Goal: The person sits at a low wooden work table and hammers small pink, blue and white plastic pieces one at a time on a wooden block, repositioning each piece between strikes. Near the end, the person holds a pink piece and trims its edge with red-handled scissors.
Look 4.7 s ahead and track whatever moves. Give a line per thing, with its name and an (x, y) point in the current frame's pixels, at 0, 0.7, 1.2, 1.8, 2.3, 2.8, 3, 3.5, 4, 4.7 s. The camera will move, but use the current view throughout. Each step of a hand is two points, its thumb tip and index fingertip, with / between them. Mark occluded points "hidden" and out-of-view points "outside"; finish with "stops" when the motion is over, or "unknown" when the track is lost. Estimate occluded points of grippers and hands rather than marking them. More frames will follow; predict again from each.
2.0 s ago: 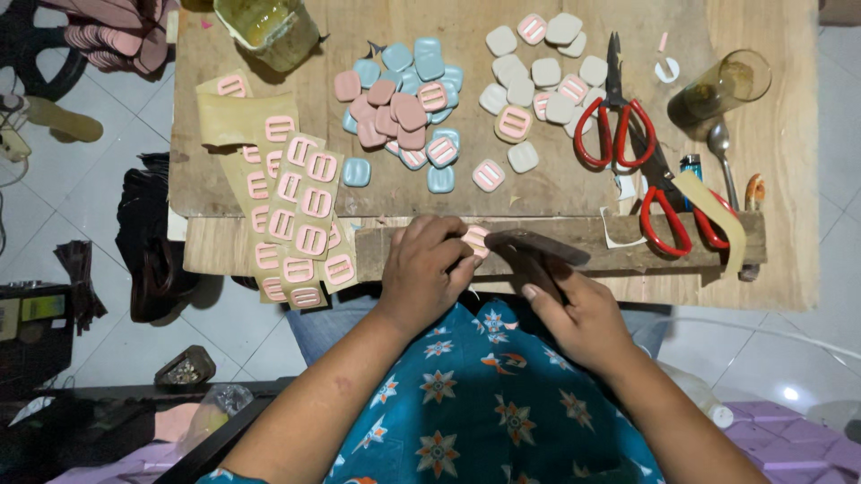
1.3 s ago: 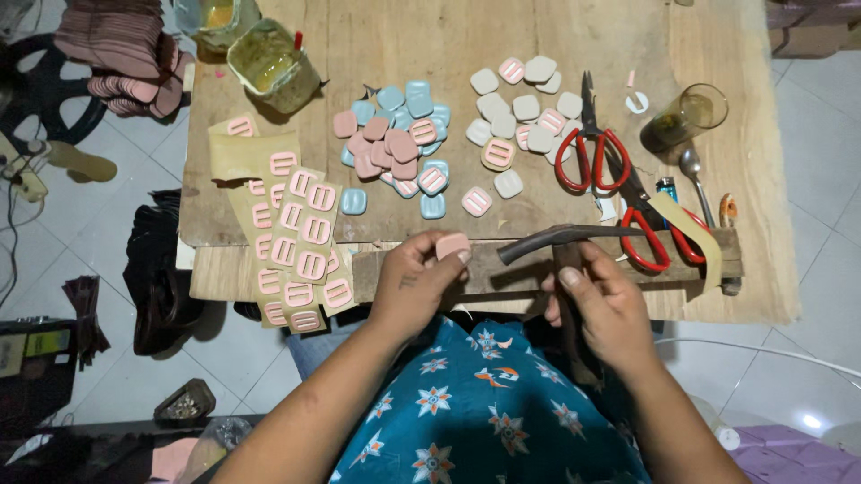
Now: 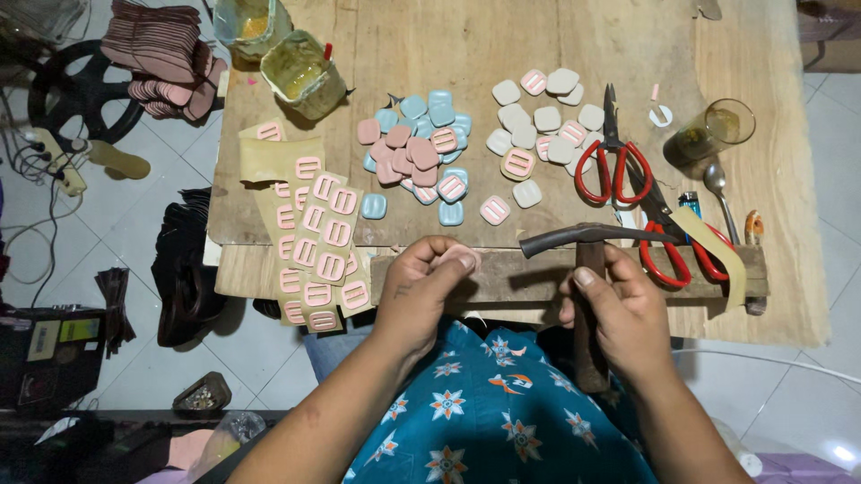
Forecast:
hammer with wooden handle: (589, 285) (589, 262) (581, 266) (583, 271) (576, 274) (576, 275) (575, 276) (571, 279) (570, 278) (564, 260)
pink square plastic piece: (461, 259) (480, 252) (394, 162) (405, 149) stops
pink square piece with tan edging: (518, 164) (518, 164) (518, 164) (518, 164) (518, 164) (518, 164) (518, 164) (521, 167) (509, 161) (408, 229)
pink square plastic piece: (495, 210) (495, 210) (495, 210) (493, 212) (489, 201) (484, 189) hidden hidden hidden (446, 195)
left hand: (469, 262)/(467, 257) (466, 255)/(473, 246) (404, 171)/(401, 170) (486, 224)/(489, 203) (445, 176)/(444, 169) (467, 205)/(466, 194) (478, 177)/(480, 161) (516, 180)/(522, 151) (505, 166)/(505, 155) (406, 232)/(400, 217)
right hand: (583, 274)/(577, 257) (578, 250)/(585, 242) (573, 260)/(581, 249) (573, 263)/(584, 251) (566, 270)/(576, 257) (566, 273)/(575, 260) (566, 273)/(575, 261) (559, 275)/(569, 263) (558, 272)/(567, 260) (559, 272)/(558, 232)

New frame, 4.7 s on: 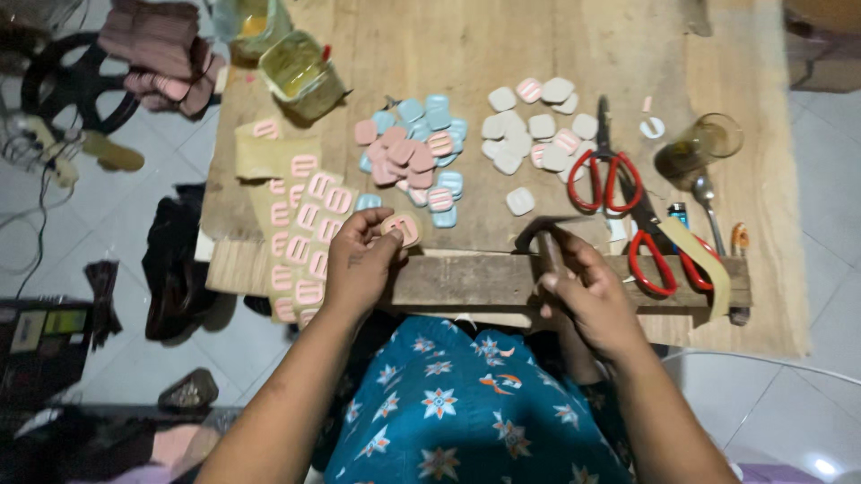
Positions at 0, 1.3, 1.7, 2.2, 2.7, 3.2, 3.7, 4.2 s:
hammer with wooden handle: (554, 266) (457, 216) (397, 198) (406, 206) (402, 216) (395, 210) (397, 216) (400, 221)
pink square piece with tan edging: (401, 230) (385, 269) stops
left hand: (400, 234)/(394, 218) (389, 258)/(387, 252) (388, 260)/(382, 255) (384, 262)/(380, 259) stops
right hand: (549, 278)/(549, 238) (446, 256)/(466, 234) (398, 251)/(412, 215) (405, 261)/(418, 221) (407, 267)/(430, 237) (406, 264)/(421, 232) (410, 268)/(427, 236) (413, 270)/(430, 242)

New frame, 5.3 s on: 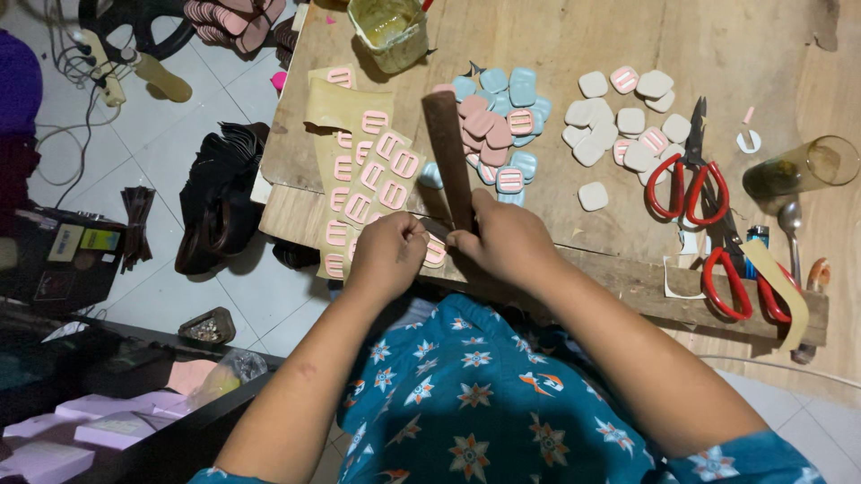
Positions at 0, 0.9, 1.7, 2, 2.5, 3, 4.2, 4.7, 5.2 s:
hammer with wooden handle: (455, 181) (446, 195) (462, 199) (458, 193) (448, 191) (454, 192) (469, 204) (471, 197) (465, 188)
right hand: (451, 239)/(472, 211) (459, 250)/(475, 221) (461, 252)/(478, 227) (456, 248)/(470, 219) (455, 246)/(471, 221) (459, 248)/(470, 219) (464, 254)/(476, 226) (462, 255)/(471, 223) (458, 249)/(468, 222)

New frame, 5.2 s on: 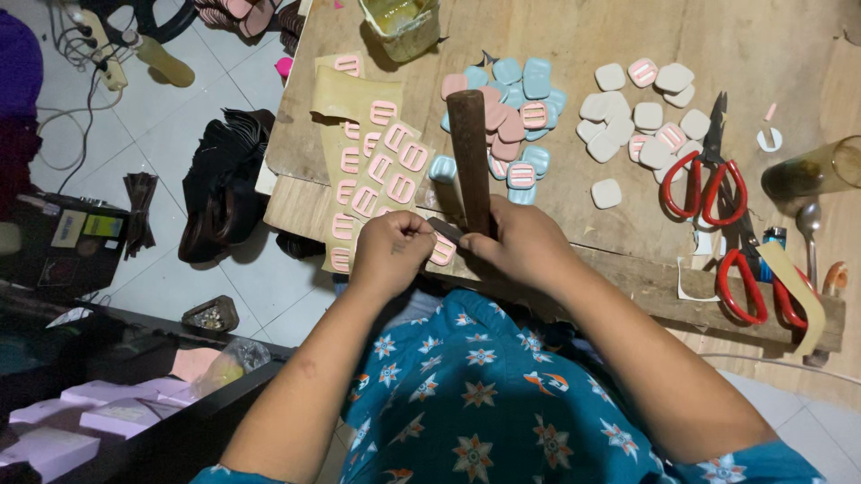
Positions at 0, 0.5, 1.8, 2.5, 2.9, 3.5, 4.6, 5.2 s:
hammer with wooden handle: (474, 181) (467, 185) (451, 179) (450, 190) (452, 181) (460, 184) (601, 291) (578, 299)
pink square piece with tan edging: (441, 249) (438, 248) (438, 247) (442, 248) (442, 247) (442, 247) (501, 255) (508, 258)
left hand: (437, 232)/(436, 234) (434, 232)/(432, 236) (440, 236)/(435, 236) (437, 239)/(433, 237) (436, 240)/(429, 237) (440, 247)/(430, 237) (496, 257)/(490, 244) (505, 276)/(497, 255)
right hand: (465, 244)/(476, 216) (465, 245)/(479, 218) (460, 238)/(474, 211) (470, 244)/(482, 220) (467, 239)/(476, 213) (464, 242)/(481, 217) (616, 293)/(595, 260) (559, 308)/(554, 287)

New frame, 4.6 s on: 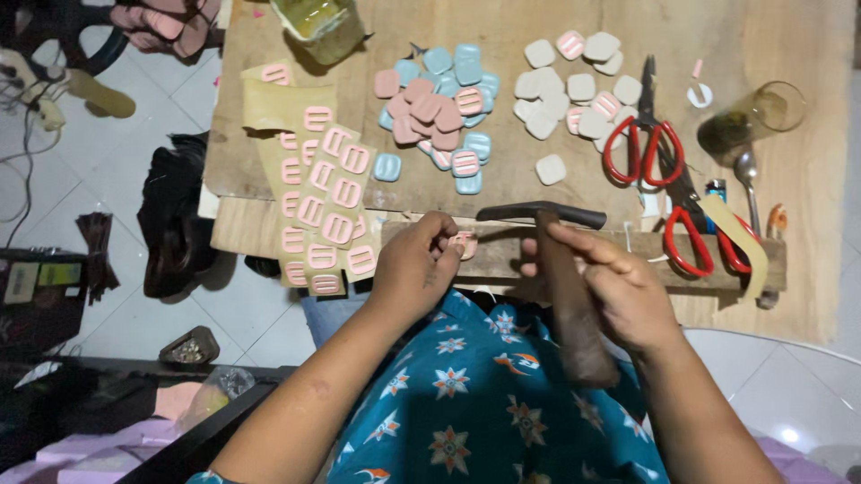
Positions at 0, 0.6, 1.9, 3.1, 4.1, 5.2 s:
hammer with wooden handle: (561, 266) (544, 277) (530, 235) (509, 245) (530, 221) (578, 260)
pink square piece with tan edging: (461, 245) (470, 245) (465, 247) (460, 245) (461, 247) (463, 226)
left hand: (457, 248)/(449, 236) (467, 265)/(457, 245) (469, 268)/(463, 251) (460, 269)/(462, 253) (472, 261)/(459, 257) (461, 233)/(451, 213)
right hand: (575, 266)/(552, 237) (527, 289)/(521, 268) (503, 243)/(500, 230) (495, 261)/(513, 261) (519, 233)/(511, 242) (576, 230)/(545, 226)

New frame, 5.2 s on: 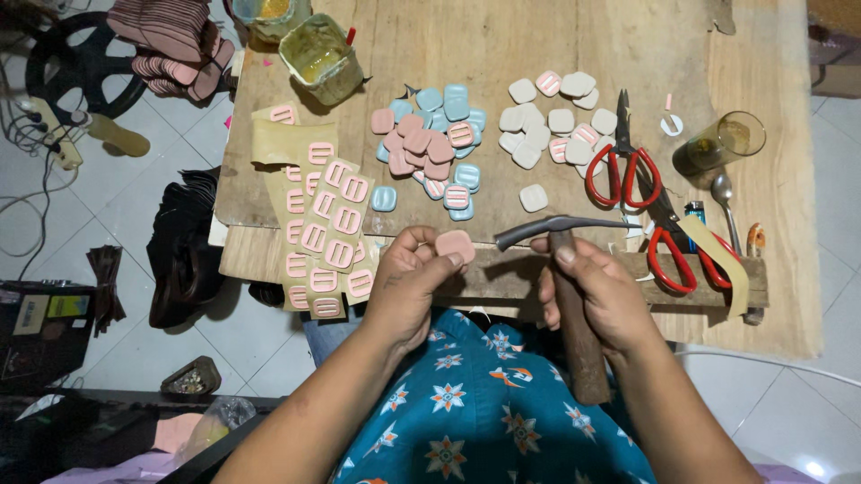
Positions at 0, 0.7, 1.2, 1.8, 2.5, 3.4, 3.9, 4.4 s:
hammer with wooden handle: (568, 280) (564, 260) (555, 275) (614, 287) (623, 294) (545, 209) (527, 226) (526, 227)
pink square piece with tan edging: (455, 247) (461, 251) (408, 138) (412, 146) stops
tan tape strip: (724, 259) (724, 259) (724, 259) (724, 259) (724, 259) (724, 259) (724, 259) (742, 278)
left hand: (455, 256)/(445, 238) (452, 251)/(454, 239) (407, 163)/(395, 151) (466, 253)/(469, 246) (441, 255)/(426, 253) (373, 280)/(370, 265) stops
right hand: (564, 251)/(535, 248) (549, 272)/(571, 251) (542, 288)/(560, 271) (582, 283)/(596, 277) (588, 290)/(600, 283) (544, 223)/(553, 207) (515, 210)/(533, 205) (685, 247)/(701, 229)

